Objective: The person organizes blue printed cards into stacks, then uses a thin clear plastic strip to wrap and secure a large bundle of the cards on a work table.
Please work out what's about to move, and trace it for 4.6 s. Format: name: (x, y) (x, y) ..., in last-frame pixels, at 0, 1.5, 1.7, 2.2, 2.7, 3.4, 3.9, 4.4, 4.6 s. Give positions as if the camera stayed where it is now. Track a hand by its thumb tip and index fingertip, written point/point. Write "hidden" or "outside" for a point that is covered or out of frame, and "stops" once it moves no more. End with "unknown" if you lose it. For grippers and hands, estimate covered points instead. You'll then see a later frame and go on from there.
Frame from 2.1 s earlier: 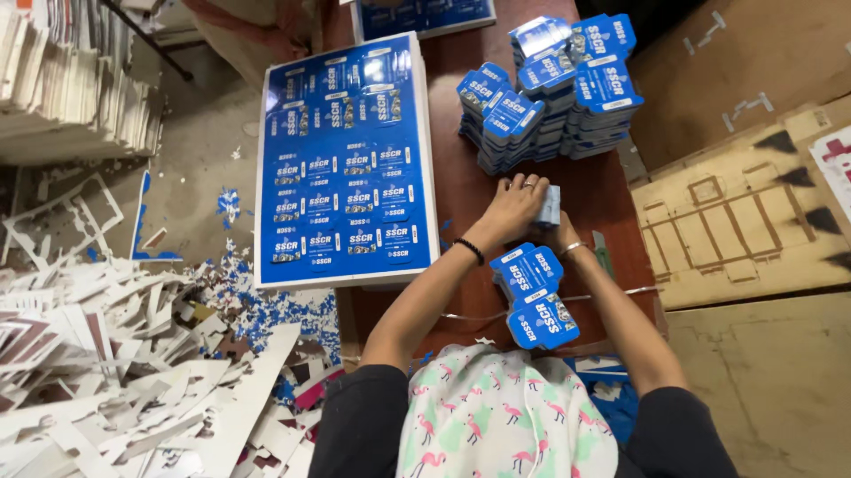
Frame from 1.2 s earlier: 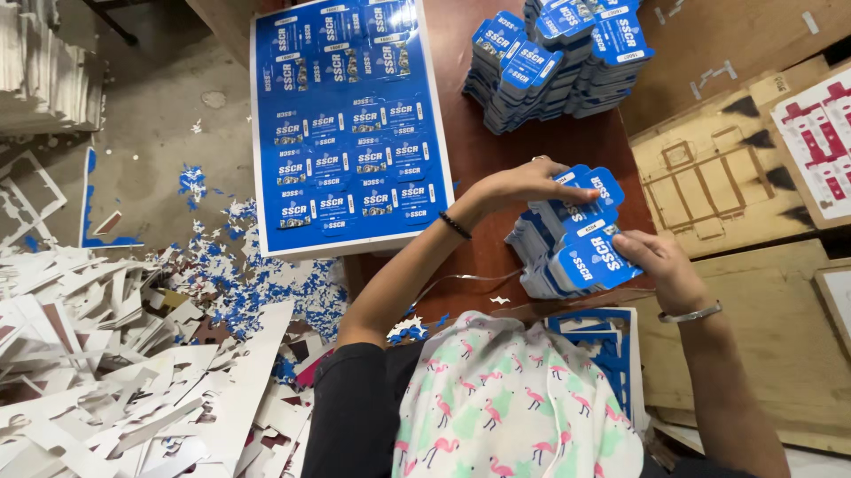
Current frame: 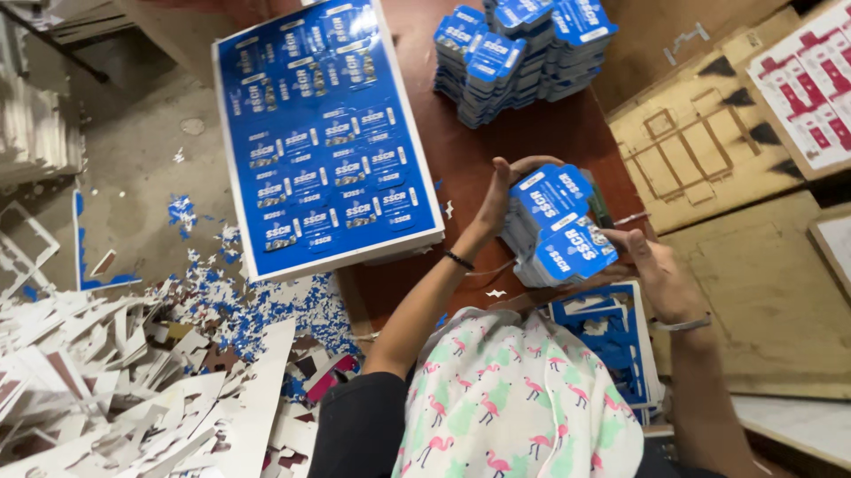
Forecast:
left hand: (497, 165)/(559, 164) (568, 209)/(546, 152) (664, 258)/(661, 206) (670, 262)/(644, 232) (650, 246)/(655, 195) (466, 156)/(520, 143) (478, 166)/(526, 152) (471, 157)/(511, 145) (474, 110)/(476, 122)
right hand: (634, 232)/(601, 234) (569, 277)/(596, 256) (575, 279)/(604, 257) (569, 297)/(595, 270) (568, 285)/(589, 264) (646, 206)/(574, 187) (651, 211)/(579, 187) (647, 192)/(589, 184) (615, 128)/(568, 143)

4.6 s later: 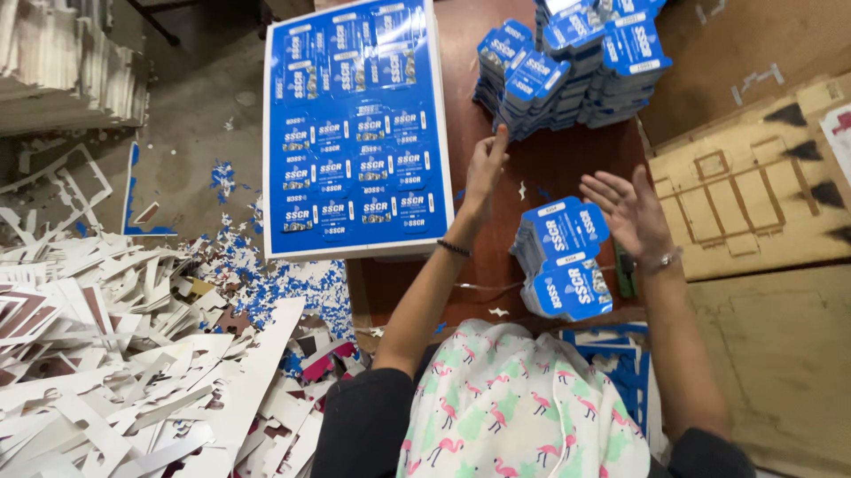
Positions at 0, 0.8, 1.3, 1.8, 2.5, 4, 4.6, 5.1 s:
bundle of blue printed cards: (523, 65) (510, 62) (543, 120) (554, 173) (542, 176) (542, 166) (570, 96) (525, 114)
left hand: (503, 129)/(505, 141) (511, 81)/(509, 81) (517, 153)/(493, 145) (528, 213)/(507, 149) (536, 217)/(513, 152) (530, 212)/(505, 152) (539, 158)/(507, 87) (498, 150)/(516, 124)
right hand: (645, 168)/(597, 175) (535, 72)/(533, 84) (581, 135)/(573, 120) (579, 210)/(578, 154) (556, 179)/(560, 149) (550, 216)/(545, 137) (584, 142)/(605, 77) (564, 152)/(563, 89)

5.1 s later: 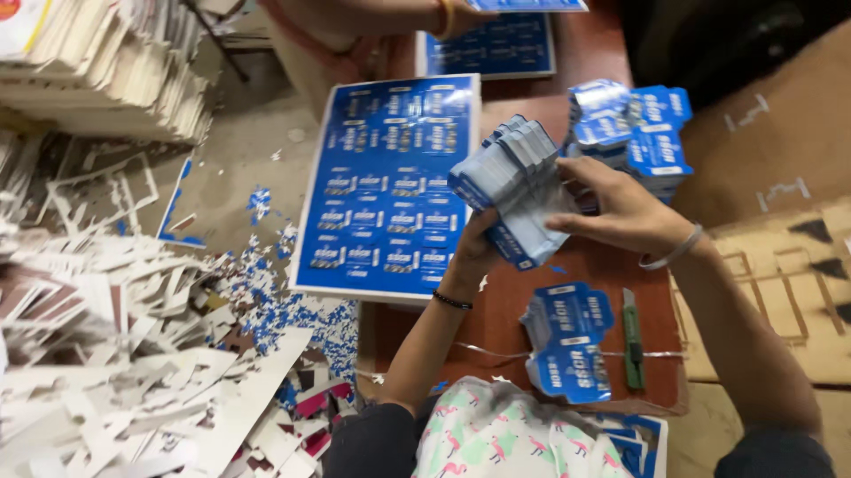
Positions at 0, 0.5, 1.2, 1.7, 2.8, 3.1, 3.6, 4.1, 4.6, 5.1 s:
bundle of blue printed cards: (513, 190) (428, 295) (367, 331) (342, 341) (284, 366) (280, 368) (332, 354) (341, 355) (326, 361) (343, 344)
left hand: (491, 213)/(511, 187) (403, 312)/(441, 269) (336, 339)/(385, 317) (312, 344)/(366, 317) (233, 366)/(335, 314) (227, 366)/(330, 315) (310, 359)/(360, 340) (298, 364)/(356, 334) (257, 378)/(317, 354) (325, 338)/(344, 331)
right hand: (550, 227)/(551, 165) (420, 292)/(420, 225) (337, 323)/(362, 277) (319, 344)/(338, 282) (299, 430)/(307, 366) (299, 430)/(303, 372) (354, 406)/(331, 370) (377, 395)/(358, 368) (449, 357)/(436, 345) (471, 364)/(456, 355)

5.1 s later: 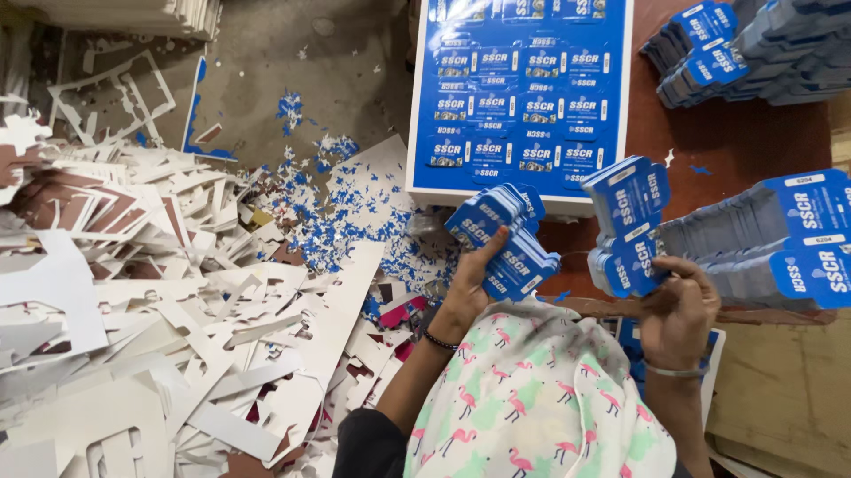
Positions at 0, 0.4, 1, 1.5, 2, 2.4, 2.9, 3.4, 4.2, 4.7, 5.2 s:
bundle of blue printed cards: (512, 242) (541, 252) (537, 291) (527, 287) (532, 295) (516, 259) (510, 255) (513, 257) (510, 246) (515, 252) (514, 242)
left hand: (503, 231)/(512, 228) (501, 225)/(521, 231) (514, 221)/(542, 266) (526, 280)/(539, 245) (536, 312)/(547, 251) (519, 281)/(537, 222) (465, 282)/(466, 221) (496, 290)/(479, 219) (477, 278)/(475, 221) (506, 289)/(495, 220) (498, 266)/(514, 210)
right hand: (672, 279)/(657, 268) (626, 292)/(622, 260) (538, 241)/(528, 245) (528, 266)/(525, 205) (552, 302)/(550, 232) (535, 286)/(542, 219) (534, 292)/(538, 236) (536, 271)/(534, 222) (522, 275)/(529, 223) (510, 271)/(527, 226) (500, 265)/(501, 235)

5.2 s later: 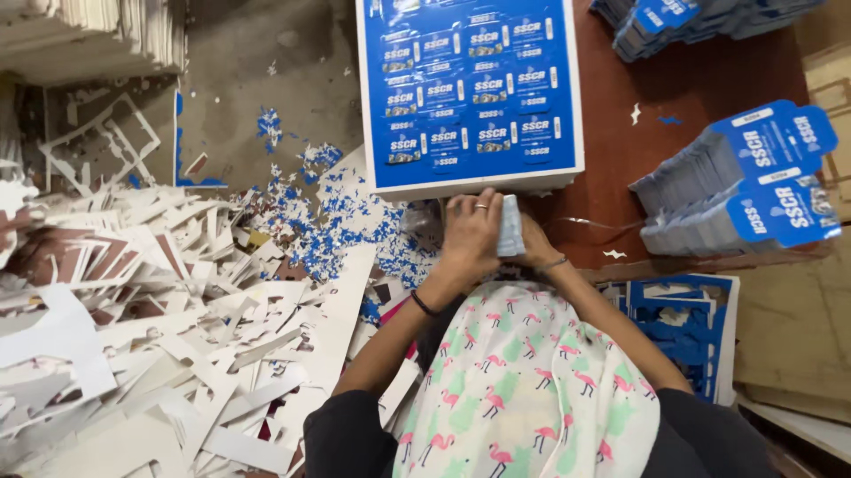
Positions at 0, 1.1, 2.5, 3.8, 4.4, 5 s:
bundle of blue printed cards: (503, 226) (537, 227) outside outside outside outside
left hand: (488, 252)/(494, 195) (501, 248)/(508, 179) outside/(833, 68) (792, 25)/(841, 66) (804, 28)/(843, 67) (614, 197)/(611, 188)
right hand: (494, 250)/(490, 220) (547, 280)/(574, 216) outside/(843, 182) (803, 255)/outside outside outside

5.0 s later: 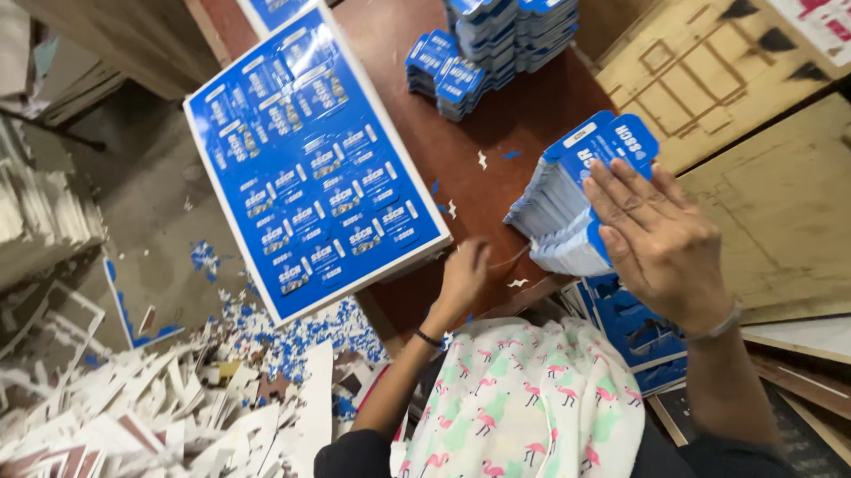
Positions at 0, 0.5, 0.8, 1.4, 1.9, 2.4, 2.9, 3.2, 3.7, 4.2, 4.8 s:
thin clear plastic strip: (503, 263) (513, 244) (508, 277) (480, 286) (499, 288) (533, 260) (496, 233) (530, 258) (439, 319) (571, 264) (692, 229)
left hand: (488, 248)/(485, 239) (513, 245)/(510, 244) (502, 253)/(498, 235) (542, 262)/(540, 257) (487, 306)/(477, 290) (529, 257)/(528, 260) (481, 218)/(486, 235) (533, 260)/(531, 262) (624, 204)/(628, 201) (637, 225)/(662, 215) (632, 198)/(659, 178)
right hand: (602, 223)/(589, 182) (607, 240)/(590, 200) (615, 247)/(599, 206) (622, 251)/(606, 211) (621, 254)/(606, 214) (619, 253)/(604, 213) (637, 253)/(623, 210) (625, 255)/(609, 213) (623, 256)/(645, 190) (669, 215)/(661, 180) (683, 163)/(681, 155)

